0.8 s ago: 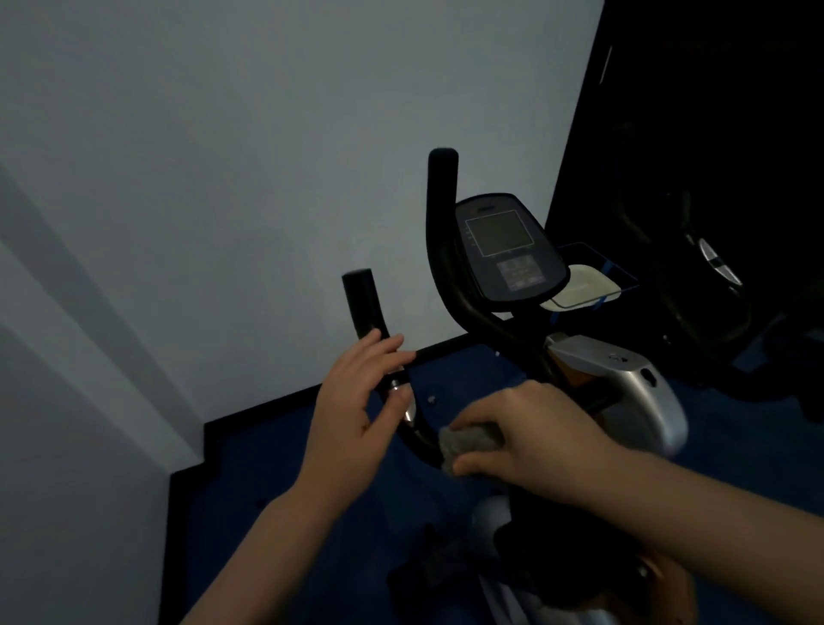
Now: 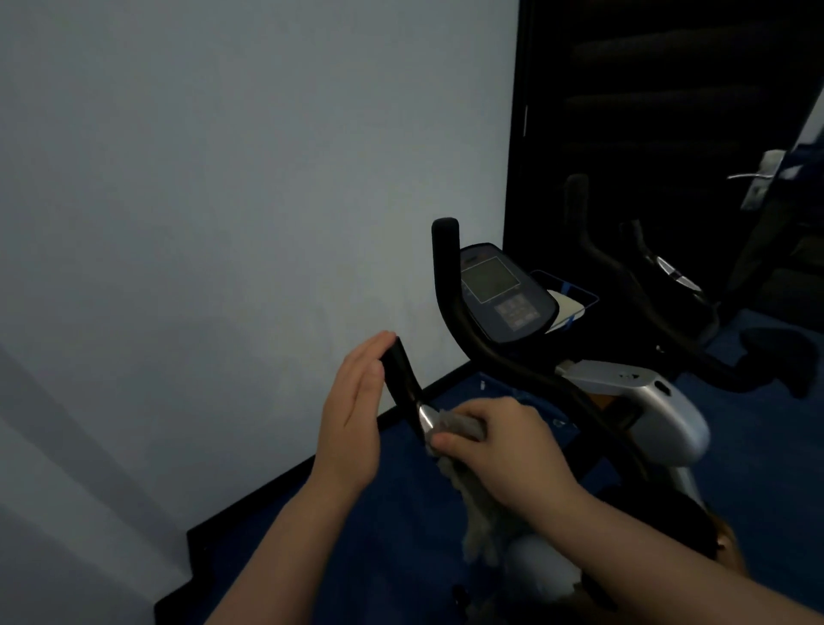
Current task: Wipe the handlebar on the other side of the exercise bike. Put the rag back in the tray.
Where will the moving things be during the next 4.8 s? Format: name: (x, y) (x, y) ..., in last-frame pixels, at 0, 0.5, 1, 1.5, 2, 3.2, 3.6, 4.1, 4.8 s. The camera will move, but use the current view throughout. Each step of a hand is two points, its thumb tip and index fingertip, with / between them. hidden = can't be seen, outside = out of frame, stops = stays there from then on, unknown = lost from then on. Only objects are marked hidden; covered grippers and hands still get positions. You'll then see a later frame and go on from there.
gray cleaning rag: (465, 474) (419, 409) (523, 494) (576, 466) (497, 501) hidden hidden hidden hidden
left hand: (376, 363)/(396, 332) (382, 368)/(383, 331) (454, 405)/(432, 358) (485, 439)/(450, 392) (469, 534)/(443, 476) outside unknown
right hand: (428, 438)/(436, 427) (391, 372)/(395, 346) (521, 522)/(494, 481) (580, 477)/(549, 461) (500, 505)/(490, 496) outside unknown

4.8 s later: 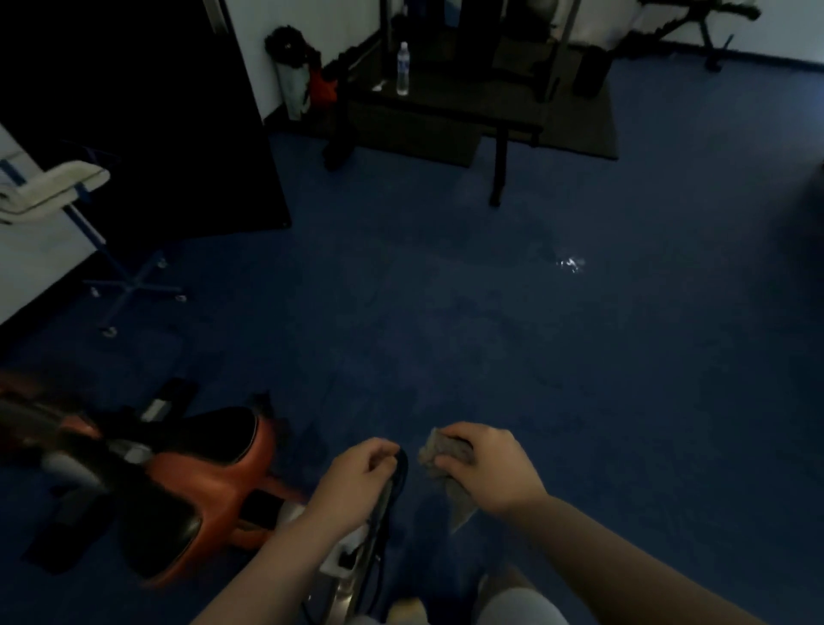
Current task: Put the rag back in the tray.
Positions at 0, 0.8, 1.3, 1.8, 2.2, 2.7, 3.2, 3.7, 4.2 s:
gray cleaning rag: (448, 470) (432, 252) (344, 212) (256, 186) (185, 154) (106, 140) (60, 129) (58, 146) (75, 177)
left hand: (391, 459)/(400, 449) (391, 264)/(391, 260) (292, 240)/(293, 239) (220, 220)/(220, 221) (148, 185)/(149, 180) (58, 162)/(61, 163) (12, 143)/(15, 144) outside/(1, 146) (3, 164)/(6, 166)
right hand: (439, 458)/(432, 437) (421, 248)/(413, 242) (333, 208)/(327, 207) (243, 183)/(239, 184) (171, 151)/(166, 152) (90, 136)/(85, 136) (46, 124)/(42, 124) (47, 137)/(46, 143) (63, 171)/(64, 177)

